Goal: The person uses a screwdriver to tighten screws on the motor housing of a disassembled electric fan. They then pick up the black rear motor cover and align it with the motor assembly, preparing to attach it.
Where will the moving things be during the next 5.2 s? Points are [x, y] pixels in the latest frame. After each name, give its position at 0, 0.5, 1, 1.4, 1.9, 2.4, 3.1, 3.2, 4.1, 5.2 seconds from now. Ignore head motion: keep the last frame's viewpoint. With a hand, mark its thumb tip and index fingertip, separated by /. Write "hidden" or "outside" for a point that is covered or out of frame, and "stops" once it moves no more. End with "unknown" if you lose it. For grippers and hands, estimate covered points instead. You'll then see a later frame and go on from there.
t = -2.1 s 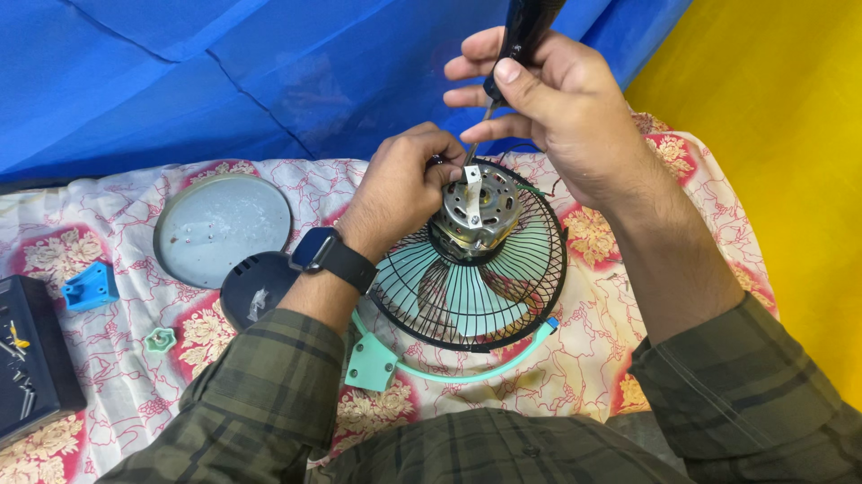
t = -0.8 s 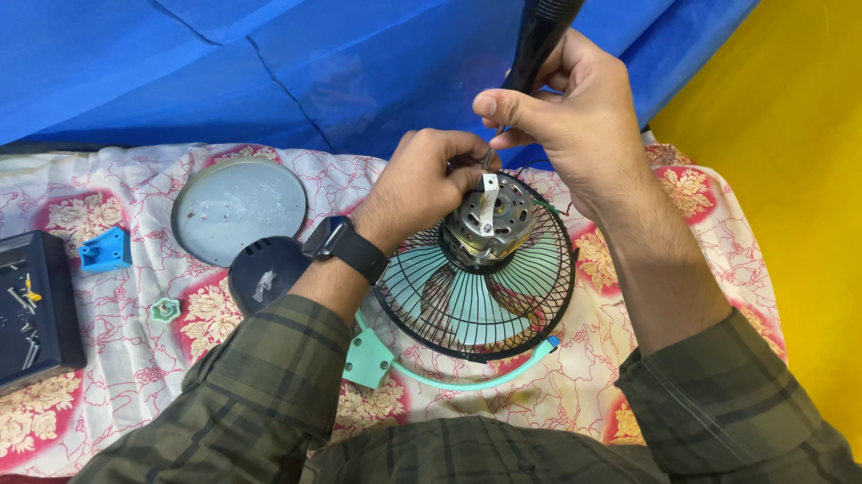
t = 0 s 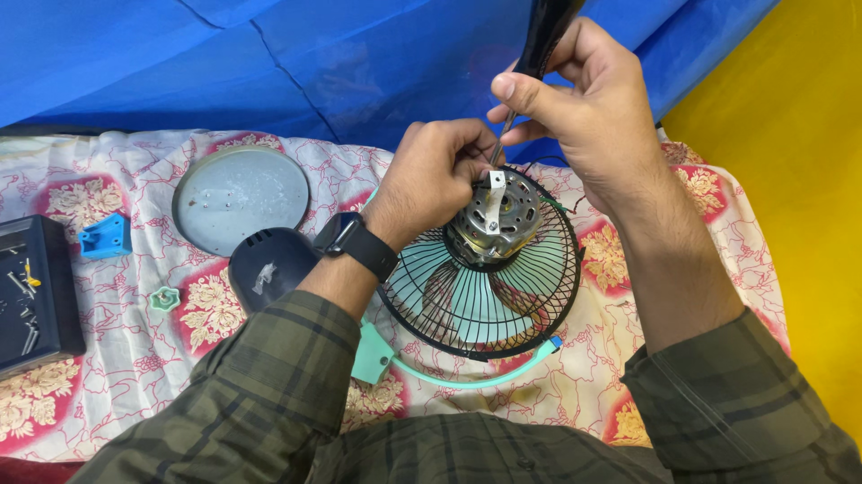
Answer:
black-handled screwdriver: [531, 67] [535, 68] [538, 73] [539, 75] [521, 69] [522, 68] [566, 78] [589, 78] [562, 113] [558, 111]
fan motor with black grille and teal blades: [485, 255] [485, 255] [482, 258] [480, 258] [482, 255] [477, 252] [472, 246] stops
left hand: [487, 168]/[490, 160] [486, 171]/[500, 162] [485, 176]/[497, 172] [474, 177]/[487, 164] [475, 177]/[485, 162] [470, 171]/[483, 156] [455, 174]/[473, 152] [456, 181]/[469, 155] [475, 187]/[475, 153] [475, 187]/[476, 154]
right hand: [507, 78]/[524, 62] [507, 87]/[535, 48] [524, 86]/[507, 51] [508, 97]/[534, 62] [507, 95]/[509, 65] [507, 78]/[496, 47] [529, 69]/[551, 56] [570, 47]/[576, 51] [538, 91]/[543, 107] [536, 89]/[540, 101]

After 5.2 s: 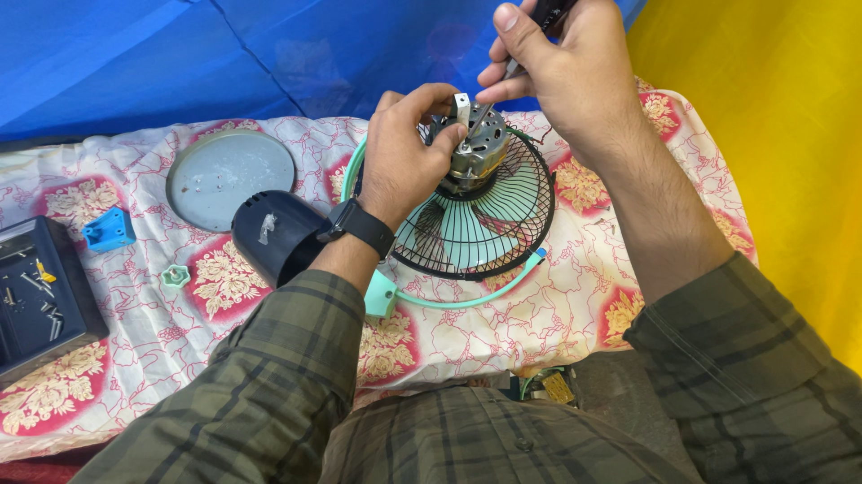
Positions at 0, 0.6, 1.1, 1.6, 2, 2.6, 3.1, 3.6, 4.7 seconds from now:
black-handled screwdriver: [531, 32] [509, 29] [490, 26] [496, 37] [486, 44] [484, 42] [488, 47] [488, 22] [524, 20]
left hand: [458, 130]/[456, 95] [462, 131]/[455, 96] [460, 130]/[451, 121] [469, 143]/[465, 132] [482, 145]/[467, 128] [481, 141]/[467, 136] [482, 132]/[469, 128] [475, 133]/[474, 122] [466, 158]/[461, 139]
right hand: [506, 12]/[512, 26] [454, 47]/[486, 43] [481, 30]/[473, 25] [482, 63]/[472, 23] [465, 81]/[479, 64] [473, 91]/[477, 87] [464, 95]/[481, 84] [480, 38]/[487, 11] [504, 20]/[501, 11]

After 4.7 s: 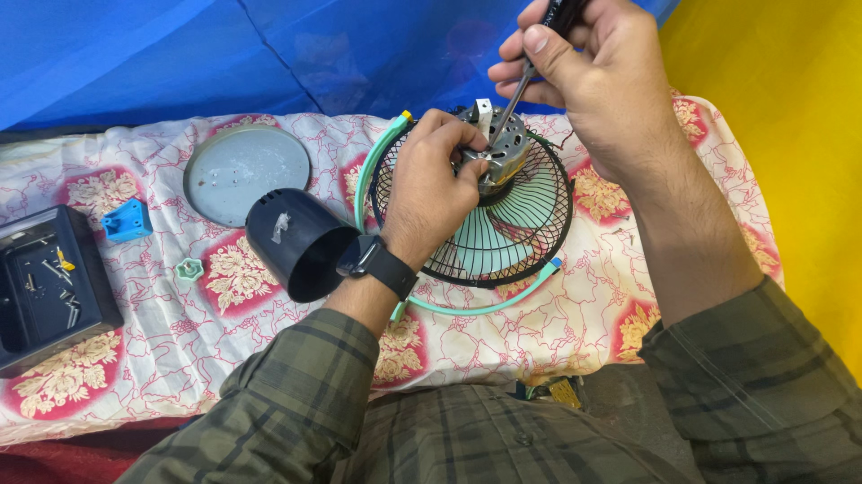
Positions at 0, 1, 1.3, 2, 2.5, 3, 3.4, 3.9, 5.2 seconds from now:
black-handled screwdriver: [552, 30] [558, 29] [561, 29] [565, 27] [558, 27] [542, 47] [547, 37] [531, 34] [525, 25]
left hand: [482, 166]/[478, 147] [487, 171]/[468, 139] [487, 164]/[470, 87] [486, 165]/[479, 102] [484, 163]/[476, 105] stops
right hand: [532, 29]/[529, 20] [533, 25]/[543, 19] [537, 24]/[544, 18] [542, 23]/[550, 20] [532, 27]/[545, 20] outside/[523, 10] [502, 11]/[518, 8] [488, 54]/[512, 29] [501, 39]/[521, 20]

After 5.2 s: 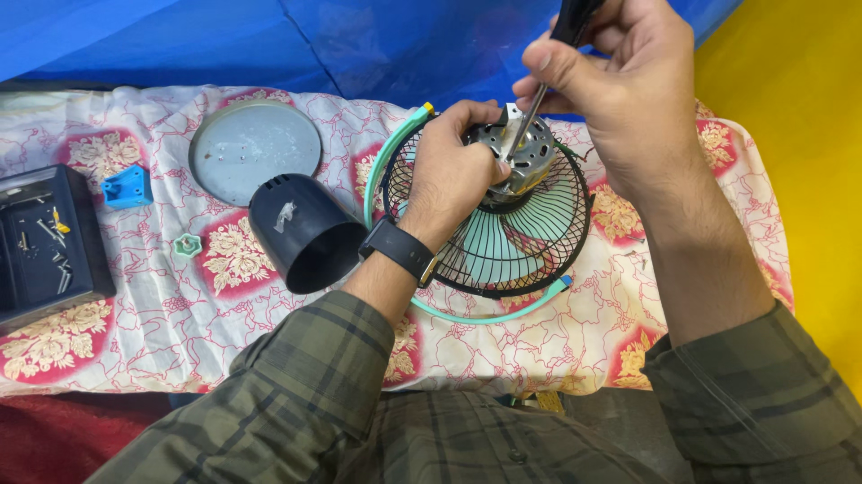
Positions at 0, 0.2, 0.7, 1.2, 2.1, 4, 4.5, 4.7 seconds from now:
black-handled screwdriver: [566, 32] [588, 30] [568, 37] [550, 23] [598, 37] [640, 97] [626, 85] [612, 78]
fan motor with black grille and teal blades: [493, 198] [494, 195] [489, 194] [490, 192] [488, 194] [517, 217] [510, 207] [505, 208]
left hand: [504, 165]/[499, 113] [501, 167]/[500, 116] [499, 163]/[496, 112] [502, 163]/[498, 113] [501, 163]/[497, 114] [509, 188]/[507, 138] [499, 180]/[500, 134] [505, 181]/[503, 132]
right hand: [539, 45]/[561, 28] [556, 19]/outside [521, 47]/outside [523, 44]/[556, 16] [550, 50]/[585, 4] [675, 11]/outside [654, 12]/[690, 3] [626, 31]/outside

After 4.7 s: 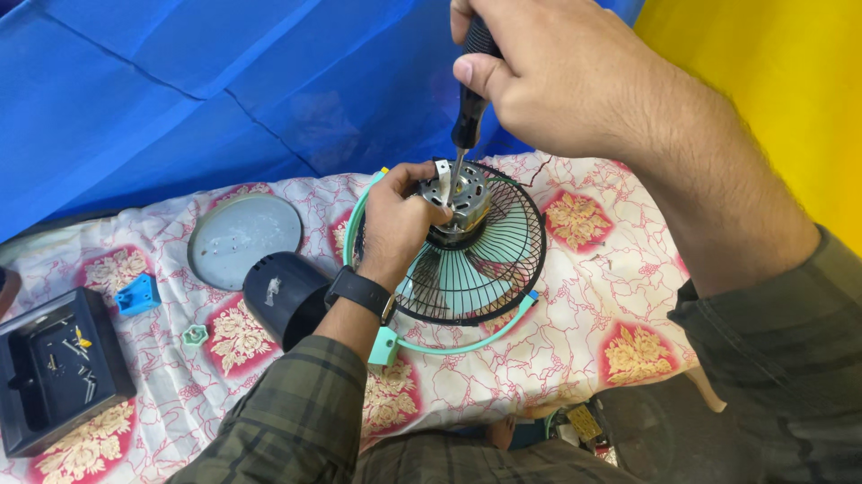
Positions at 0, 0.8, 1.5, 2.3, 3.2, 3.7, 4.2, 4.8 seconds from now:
black-handled screwdriver: [470, 113] [459, 115] [456, 101] [454, 108] [467, 99] [466, 104] [424, 115] [447, 107]
fan motor with black grille and teal blades: [454, 235] [439, 232] [438, 230] [435, 231] [442, 235] [449, 236] [457, 237] [458, 234]
left hand: [446, 212]/[437, 170] [446, 210]/[436, 173] [443, 207]/[435, 173] [441, 206]/[430, 173] [438, 196]/[436, 172] stops
right hand: [465, 77]/[477, 35] [450, 48]/[472, 29] [444, 52]/[469, 11] [432, 61]/[453, 20] [452, 119]/[445, 101] [418, 130]/[446, 103] [421, 152]/[416, 124] [439, 130]/[424, 105]

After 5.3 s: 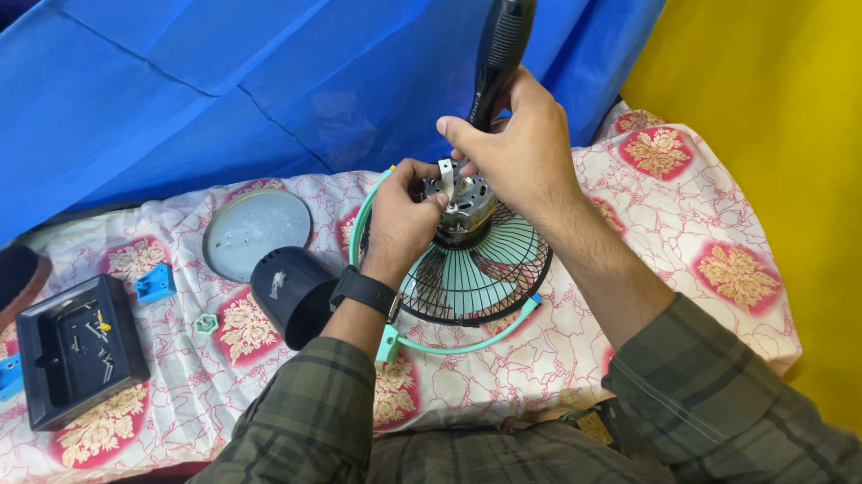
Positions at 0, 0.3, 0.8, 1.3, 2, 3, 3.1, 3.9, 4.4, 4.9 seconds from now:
black-handled screwdriver: [485, 102] [480, 104] [498, 119] [475, 115] [481, 114] [482, 117] [485, 117] [494, 113] [484, 117] [492, 107]
right hand: [448, 122]/[472, 91] [467, 115]/[453, 98] [449, 121]/[467, 115] [450, 132]/[457, 112] [465, 132]/[454, 115] [450, 136]/[469, 118] [449, 140]/[469, 123] [458, 122]/[459, 111] [454, 138]/[475, 109] [471, 115]/[466, 102]

